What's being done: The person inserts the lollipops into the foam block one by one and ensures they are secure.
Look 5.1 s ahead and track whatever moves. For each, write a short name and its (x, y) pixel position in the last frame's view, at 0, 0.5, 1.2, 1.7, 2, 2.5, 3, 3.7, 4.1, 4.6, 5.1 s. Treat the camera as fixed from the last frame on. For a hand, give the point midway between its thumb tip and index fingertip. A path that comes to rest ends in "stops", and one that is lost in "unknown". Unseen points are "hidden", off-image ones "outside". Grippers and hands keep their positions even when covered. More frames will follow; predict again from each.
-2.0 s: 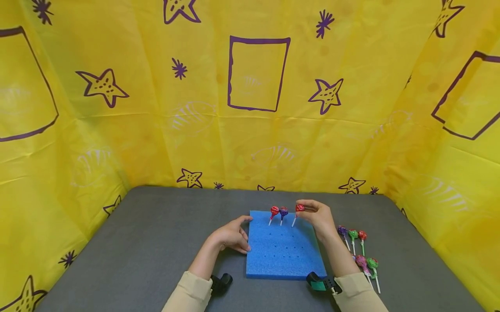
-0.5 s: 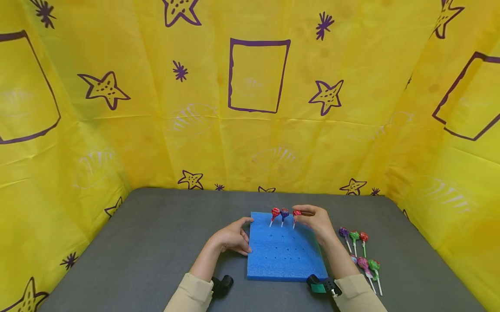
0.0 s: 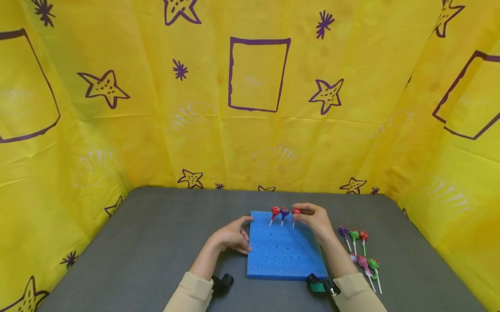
right hand: (292, 212) (294, 211) (313, 201) (335, 199) (346, 204) (363, 214) (366, 227) (362, 232) stops

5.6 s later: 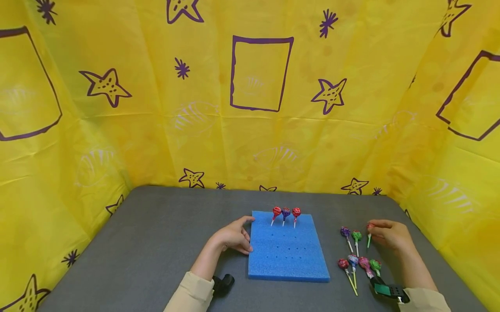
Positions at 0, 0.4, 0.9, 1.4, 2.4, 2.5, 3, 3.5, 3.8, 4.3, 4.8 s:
red lollipop with green stick: (370, 231) (369, 225) (365, 217) (357, 210) (332, 206) (331, 206) (316, 208) (302, 210) (295, 212) (285, 217) (280, 219)
right hand: (367, 229) (367, 221) (361, 213) (353, 205) (329, 201) (327, 202) (314, 204) (299, 207) (292, 210) (280, 215) (276, 219)

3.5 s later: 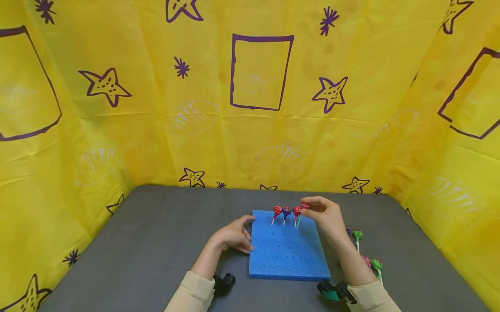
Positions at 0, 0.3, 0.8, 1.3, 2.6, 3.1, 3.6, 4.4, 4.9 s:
red lollipop with green stick: (303, 209) (296, 211) (286, 217) (280, 219) (276, 223) (277, 222) stops
right hand: (300, 207) (292, 210) (281, 215) (276, 218) (272, 223) (275, 220) (281, 216) (337, 206) (356, 212)

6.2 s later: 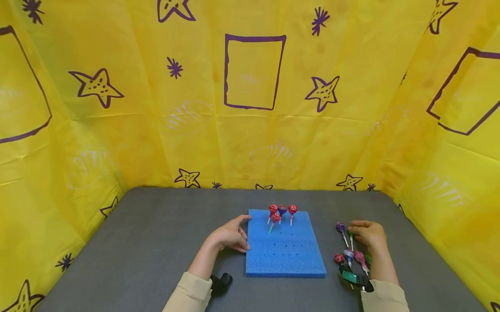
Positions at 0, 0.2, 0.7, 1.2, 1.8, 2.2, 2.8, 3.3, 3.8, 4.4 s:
green and red lollipop with white stick: (351, 233) (351, 233) (350, 231) (351, 223) (346, 211) (336, 206) (323, 203) (306, 206) (294, 210) (288, 216)
right hand: (350, 228) (350, 228) (350, 226) (351, 217) (345, 206) (335, 200) (321, 200) (304, 203) (292, 209) (285, 217)

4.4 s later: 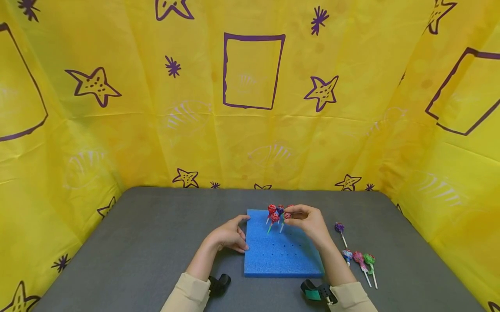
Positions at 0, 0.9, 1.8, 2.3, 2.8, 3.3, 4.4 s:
right hand: (283, 217) (280, 220) (279, 222) (281, 220) (292, 212) (319, 204) (341, 220)

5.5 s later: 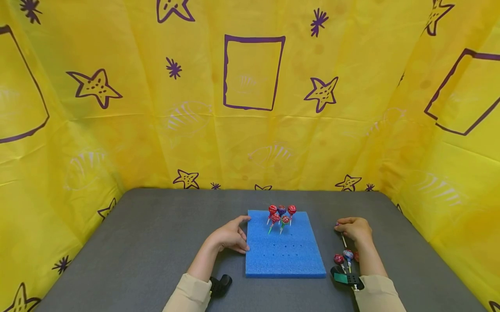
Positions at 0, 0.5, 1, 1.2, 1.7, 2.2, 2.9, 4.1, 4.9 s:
purple lollipop with white stick: (340, 228) (340, 227) (341, 223) (341, 220) (335, 213) (328, 212) (312, 211) (297, 217) (297, 218)
right hand: (336, 228) (338, 227) (339, 222) (339, 219) (333, 211) (326, 209) (309, 208) (294, 216) (292, 218)

